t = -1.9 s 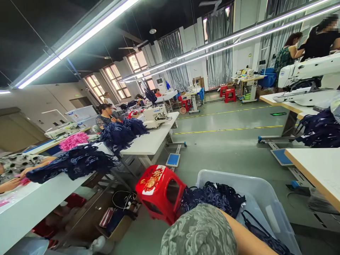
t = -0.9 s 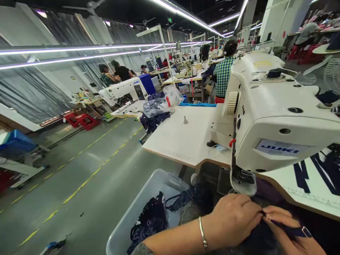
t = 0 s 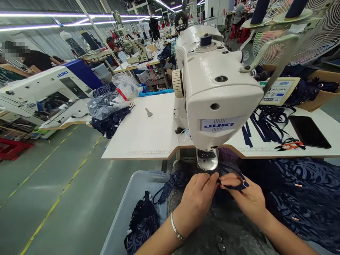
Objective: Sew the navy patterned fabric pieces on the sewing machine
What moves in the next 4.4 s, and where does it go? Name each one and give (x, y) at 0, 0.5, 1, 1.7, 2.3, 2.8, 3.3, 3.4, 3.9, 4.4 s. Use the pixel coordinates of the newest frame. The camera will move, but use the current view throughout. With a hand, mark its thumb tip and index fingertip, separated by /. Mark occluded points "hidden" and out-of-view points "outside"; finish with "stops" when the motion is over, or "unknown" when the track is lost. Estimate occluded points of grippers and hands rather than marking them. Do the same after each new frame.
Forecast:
navy patterned garment with strap: (221, 186) (217, 181) (214, 172) (217, 171) (215, 172) (212, 180) (214, 189) stops
left hand: (216, 185)/(219, 175) (212, 174)/(214, 175) (209, 178)/(214, 170) (206, 175)/(215, 168) (216, 180)/(213, 167) (218, 186)/(210, 167) (208, 185)/(207, 192) (209, 186)/(207, 191) (215, 182)/(207, 188) (209, 182)/(206, 185)
right hand: (226, 184)/(221, 186) (215, 169)/(214, 169) (210, 156)/(212, 153) (214, 154)/(219, 158) (215, 162)/(219, 167) (218, 179)/(217, 183) (220, 181)/(216, 187) (220, 182)/(216, 188) (220, 180)/(218, 181) (218, 183)/(218, 187)

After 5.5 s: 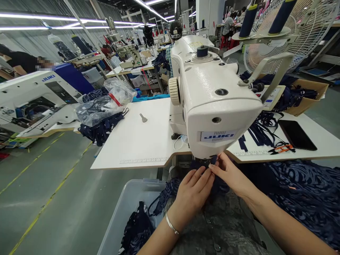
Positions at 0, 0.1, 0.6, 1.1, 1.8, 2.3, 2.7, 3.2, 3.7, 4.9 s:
navy patterned garment with strap: (216, 181) (216, 181) (216, 172) (215, 169) (219, 187) (218, 193) (221, 197) (222, 200) (212, 188) (216, 173)
left hand: (207, 187)/(214, 178) (207, 185)/(215, 176) (212, 178)/(211, 166) (211, 178)/(211, 166) (217, 183)/(213, 174) (211, 183)/(215, 184) (215, 190)/(218, 185) (215, 191)/(218, 185) (212, 178)/(208, 176) (212, 178)/(212, 166)
right hand: (209, 163)/(211, 160) (210, 163)/(212, 162) (211, 150)/(208, 150) (209, 150)/(206, 148) (218, 175)/(225, 183) (219, 183)/(214, 187) (225, 189)/(221, 191) (226, 192)/(221, 193) (213, 173)/(214, 173) (211, 151)/(209, 152)

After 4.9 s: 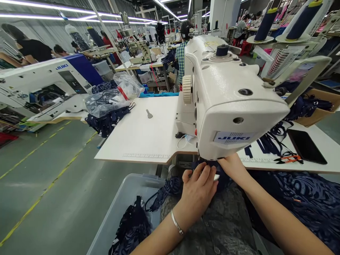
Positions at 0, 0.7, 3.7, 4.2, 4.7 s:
navy patterned garment with strap: (219, 176) (218, 171) hidden hidden (211, 181)

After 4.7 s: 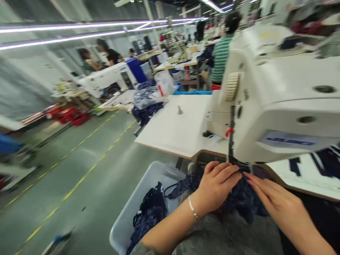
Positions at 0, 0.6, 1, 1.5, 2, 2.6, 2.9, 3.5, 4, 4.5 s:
navy patterned garment with strap: (243, 197) (250, 186) (250, 185) (251, 186) (252, 185) (250, 186) (252, 185) (248, 183) (251, 186) (252, 187)
left hand: (236, 181)/(243, 175) (239, 179)/(248, 173) (233, 176)/(244, 168) (235, 177)/(245, 167) (236, 176)/(244, 167) (237, 176)/(242, 167) (243, 176)/(245, 169) (236, 183)/(247, 172) (239, 182)/(246, 168) (238, 181)/(245, 167)
right hand: (257, 189)/(248, 177) (254, 163)/(252, 162) (252, 160)/(252, 161) (251, 160)/(249, 162) (252, 160)/(252, 166) (249, 161)/(252, 169) (252, 160)/(254, 166) (253, 165)/(255, 168) (253, 162)/(254, 163) (253, 161)/(252, 160)

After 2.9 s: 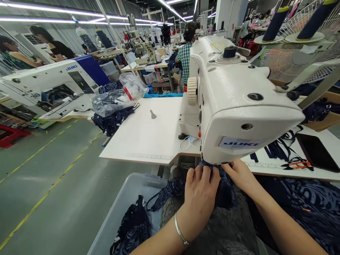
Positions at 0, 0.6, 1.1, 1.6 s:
left hand: (214, 178)/(215, 170) (208, 187)/(217, 173) (212, 185)/(216, 169) (211, 184)/(215, 168)

